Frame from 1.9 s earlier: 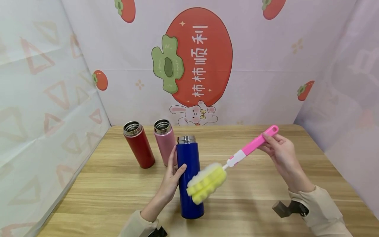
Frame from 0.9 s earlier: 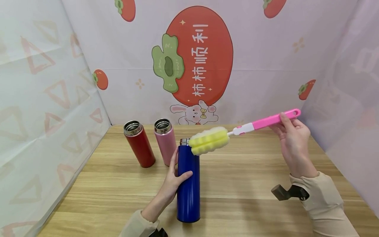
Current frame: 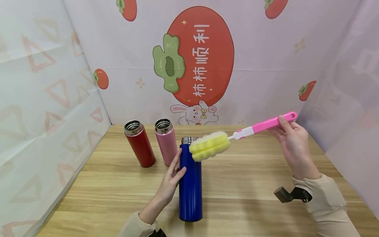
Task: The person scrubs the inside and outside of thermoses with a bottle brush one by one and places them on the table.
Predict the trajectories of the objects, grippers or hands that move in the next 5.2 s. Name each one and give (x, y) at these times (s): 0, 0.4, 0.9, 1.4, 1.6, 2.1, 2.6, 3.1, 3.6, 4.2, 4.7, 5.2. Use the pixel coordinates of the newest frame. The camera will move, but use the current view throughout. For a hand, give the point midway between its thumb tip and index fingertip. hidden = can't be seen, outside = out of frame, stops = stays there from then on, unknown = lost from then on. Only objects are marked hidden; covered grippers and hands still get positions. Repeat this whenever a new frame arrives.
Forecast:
blue thermos: (191, 180) (191, 176) (191, 175) (191, 174) (192, 175) (191, 176) (191, 178) (191, 180) (189, 179) (193, 175) (192, 171) (192, 172)
sponge bottle brush with pink handle: (243, 134) (237, 149) (234, 171) (234, 174) (235, 165) (240, 143) (244, 134) (245, 131) (250, 128) (248, 134) (242, 152) (237, 171)
right hand: (280, 118) (271, 128) (262, 138) (261, 140) (265, 135) (276, 125) (281, 121) (284, 119) (290, 118) (286, 121) (277, 131) (266, 138)

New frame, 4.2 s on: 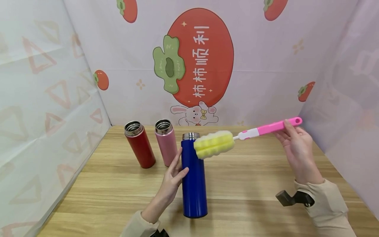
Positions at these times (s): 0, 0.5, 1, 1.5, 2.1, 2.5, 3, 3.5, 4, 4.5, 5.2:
sponge bottle brush with pink handle: (248, 134) (242, 153) (238, 171) (237, 162) (240, 139) (244, 129) (246, 126) (248, 126) (245, 134) (239, 154) (235, 171)
right hand: (285, 122) (277, 131) (266, 139) (267, 134) (275, 121) (282, 116) (286, 115) (288, 116) (283, 119) (273, 130) (264, 137)

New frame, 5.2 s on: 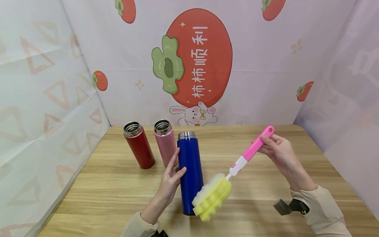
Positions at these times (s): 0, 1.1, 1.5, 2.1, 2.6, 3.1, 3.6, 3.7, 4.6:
sponge bottle brush with pink handle: (235, 170) (244, 129) (246, 127) (250, 126) (242, 137) (236, 161) (235, 169) (236, 164) (245, 133)
left hand: (182, 158) (183, 162) (186, 162) (187, 164) (185, 161) (183, 157) (184, 158) (184, 159) (184, 163)
right hand: (263, 137) (282, 114) (286, 113) (290, 114) (278, 120) (266, 132) (262, 136) (266, 133) (282, 116)

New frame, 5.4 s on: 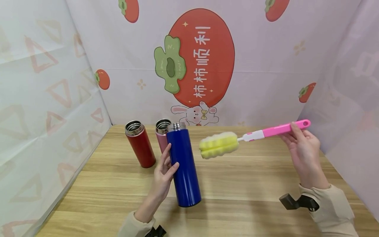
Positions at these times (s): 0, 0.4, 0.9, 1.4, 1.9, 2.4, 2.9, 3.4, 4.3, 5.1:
blue thermos: (183, 165) (175, 157) (167, 149) (169, 147) (168, 145) (165, 148) (165, 150) (170, 149) (175, 148) (188, 152)
sponge bottle brush with pink handle: (253, 136) (250, 148) (248, 158) (240, 160) (227, 168) (235, 169) (242, 163) (232, 167) (235, 173) (264, 168)
left hand: (174, 154) (163, 148) (154, 142) (155, 140) (156, 140) (154, 144) (152, 146) (158, 145) (167, 144) (183, 148)
right hand: (293, 124) (288, 136) (282, 142) (274, 146) (259, 151) (270, 154) (277, 151) (266, 153) (270, 157) (300, 157)

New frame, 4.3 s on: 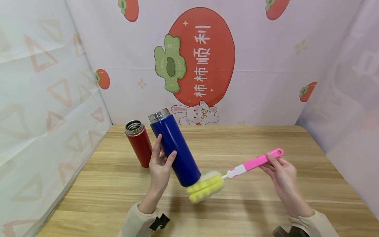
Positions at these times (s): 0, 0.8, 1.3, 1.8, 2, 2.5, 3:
blue thermos: (175, 148) (188, 151) (198, 146) (199, 142) (200, 141) (200, 140) (198, 143)
sponge bottle brush with pink handle: (235, 172) (264, 168) (261, 172) (258, 173) (255, 174) (250, 173) (239, 176)
left hand: (167, 144) (183, 148) (194, 142) (197, 138) (197, 137) (198, 137) (196, 140)
right hand: (270, 156) (301, 156) (296, 159) (292, 160) (289, 160) (283, 160) (271, 160)

